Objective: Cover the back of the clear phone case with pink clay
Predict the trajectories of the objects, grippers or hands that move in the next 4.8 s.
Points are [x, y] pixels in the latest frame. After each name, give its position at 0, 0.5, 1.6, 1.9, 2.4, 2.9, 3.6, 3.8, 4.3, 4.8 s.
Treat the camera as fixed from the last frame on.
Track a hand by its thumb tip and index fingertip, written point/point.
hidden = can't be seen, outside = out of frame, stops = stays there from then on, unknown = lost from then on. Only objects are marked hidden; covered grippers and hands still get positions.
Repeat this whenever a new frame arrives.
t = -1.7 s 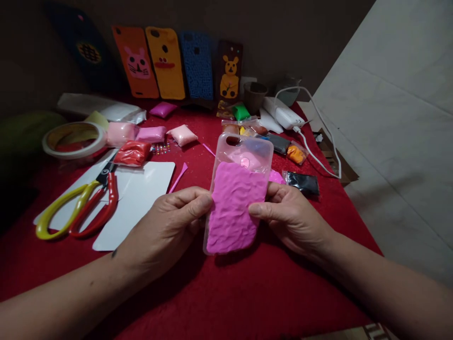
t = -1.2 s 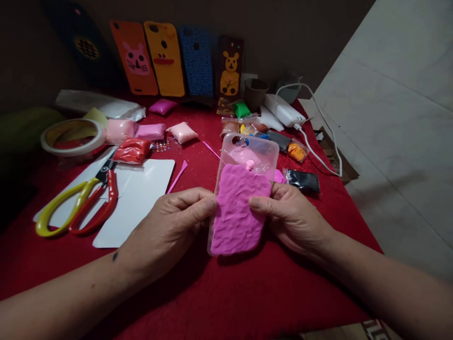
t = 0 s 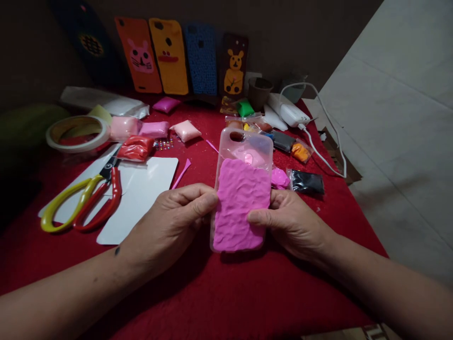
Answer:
clear phone case with pink clay: [243, 190] [245, 192] [249, 197] [249, 197] [252, 198] [255, 201] [253, 200] [248, 197] [241, 219] [245, 224]
left hand: [224, 195]/[220, 214] [224, 195]/[224, 212] [229, 202]/[225, 222] [228, 201]/[224, 226] [229, 203]/[227, 226] [233, 210]/[228, 232] [230, 202]/[227, 224] [228, 199]/[222, 220] [222, 186]/[211, 211] [226, 196]/[224, 219]
right hand: [244, 220]/[236, 202] [257, 208]/[242, 195] [247, 209]/[243, 198] [251, 207]/[245, 196] [254, 202]/[247, 193] [247, 207]/[251, 192] [266, 179]/[263, 191] [263, 190]/[269, 197] [245, 217]/[245, 219] [246, 203]/[260, 207]

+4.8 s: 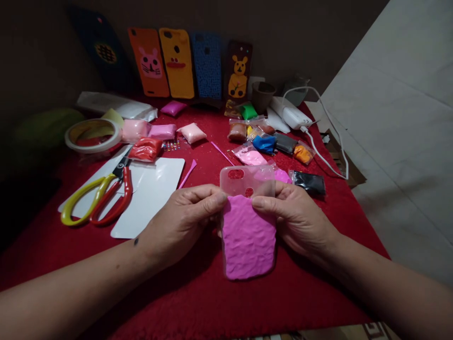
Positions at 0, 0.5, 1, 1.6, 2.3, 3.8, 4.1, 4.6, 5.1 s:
clear phone case with pink clay: [248, 220] [247, 220] [247, 220] [241, 215] [241, 213] [243, 211] [244, 214] stops
left hand: [231, 194]/[229, 215] [228, 192]/[226, 215] [228, 193]/[224, 217] [224, 188]/[216, 211] [224, 185]/[218, 206] [227, 187]/[220, 211] [226, 190]/[220, 214] stops
right hand: [250, 201]/[263, 205] [252, 199]/[260, 205] [255, 196]/[260, 203] [259, 189]/[258, 200] [249, 215]/[244, 201] [253, 199]/[254, 207] [256, 192]/[262, 204] [261, 183]/[261, 196] [257, 186]/[260, 198]

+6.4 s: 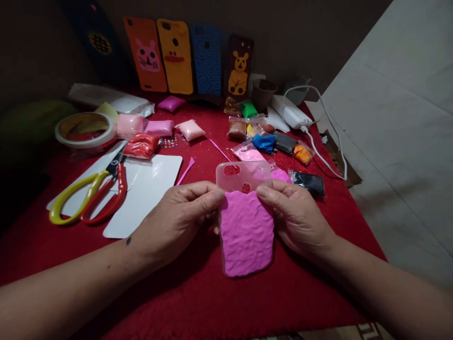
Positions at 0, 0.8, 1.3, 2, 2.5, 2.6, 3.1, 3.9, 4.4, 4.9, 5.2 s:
left hand: [226, 191]/[222, 214] [230, 191]/[225, 214] [225, 186]/[219, 207] [225, 189]/[221, 209] [226, 188]/[220, 209] [227, 189]/[221, 211] [227, 187]/[217, 209] [226, 187]/[220, 208] [226, 187]/[219, 209] [232, 188]/[223, 208] [230, 187]/[219, 205]
right hand: [254, 189]/[260, 201] [248, 205]/[247, 200] [253, 198]/[251, 198] [257, 187]/[258, 199] [258, 185]/[265, 200] [255, 187]/[263, 200] [264, 187]/[269, 198] [265, 184]/[270, 200] [269, 176]/[267, 188] [261, 184]/[266, 197] [258, 198]/[253, 194]

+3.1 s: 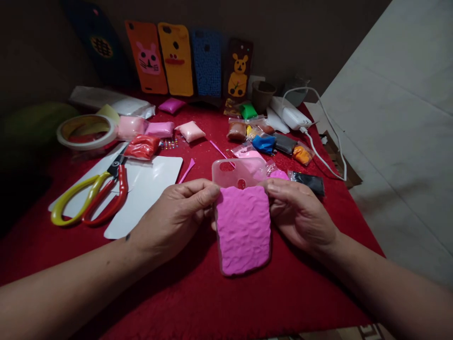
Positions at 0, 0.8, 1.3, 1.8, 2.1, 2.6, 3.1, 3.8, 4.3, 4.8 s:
clear phone case with pink clay: [241, 214] [242, 214] [243, 214] [246, 217] [245, 216] [246, 218] [250, 220] [247, 223] [245, 217] [243, 202]
left hand: [227, 188]/[217, 211] [227, 189]/[220, 209] [226, 189]/[219, 210] [232, 189]/[223, 209] [230, 188]/[219, 207] [229, 190]/[224, 210] [240, 204]/[234, 208] [244, 212]/[233, 219] [249, 215]/[246, 207] [245, 216]/[243, 208]
right hand: [264, 188]/[269, 199] [264, 185]/[270, 201] [268, 177]/[267, 189] [261, 186]/[266, 198] [258, 200]/[253, 195] [251, 203]/[247, 201] [248, 200]/[255, 207] [246, 205]/[253, 208] [254, 196]/[253, 202] [245, 211]/[236, 196]

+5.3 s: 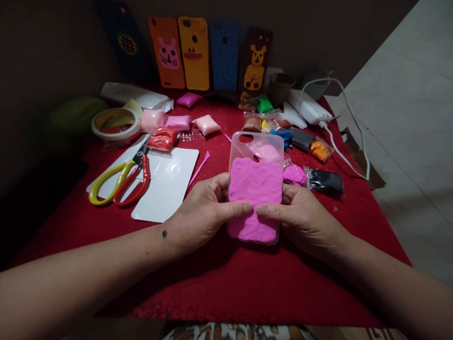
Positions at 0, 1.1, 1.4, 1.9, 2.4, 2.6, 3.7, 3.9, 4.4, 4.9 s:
clear phone case with pink clay: [256, 188] [265, 189] [264, 187] [263, 179] [268, 172] [267, 163] [255, 161] [252, 165] [253, 173] [252, 174]
left hand: [266, 209]/[255, 191] [270, 224]/[258, 190] [265, 210]/[258, 188] [263, 206]/[257, 180] [270, 221]/[257, 184] [267, 217]/[253, 189] [259, 203]/[247, 184] [260, 200]/[250, 185] [252, 185]/[253, 187] [248, 178]/[251, 192]
right hand: [254, 210]/[246, 192] [253, 201]/[249, 187] [253, 199]/[251, 188] [253, 204]/[248, 189] [255, 202]/[250, 185] [256, 202]/[253, 187] [248, 213]/[253, 197] [258, 196]/[257, 197] [260, 195]/[258, 194] [262, 194]/[260, 195]

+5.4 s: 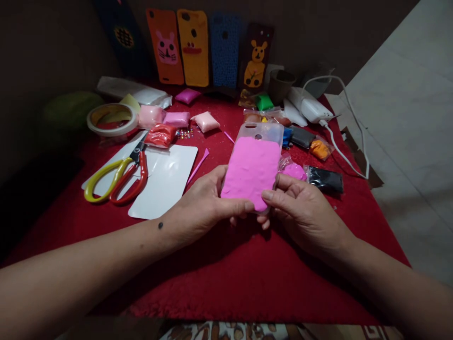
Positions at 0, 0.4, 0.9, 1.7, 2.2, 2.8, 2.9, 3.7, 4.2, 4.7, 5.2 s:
clear phone case with pink clay: [253, 167] [254, 165] [261, 162] [270, 169] [266, 171] [266, 171] [268, 172] [267, 179] stops
left hand: [262, 205]/[258, 187] [260, 209]/[254, 183] [248, 195]/[244, 173] [256, 197]/[251, 178] [253, 198]/[247, 177] [257, 203]/[248, 176] [263, 216]/[253, 178] [266, 219]/[255, 187] [266, 219]/[256, 187] [266, 215]/[254, 181] [259, 200]/[255, 179]
right hand: [258, 192]/[254, 191] [255, 196]/[253, 189] [262, 189]/[258, 186] [255, 199]/[249, 187] [257, 201]/[250, 186] [252, 208]/[244, 186] [249, 207]/[244, 188] [258, 190]/[251, 182] [255, 193]/[249, 183] [255, 194]/[247, 184] [257, 194]/[250, 180]

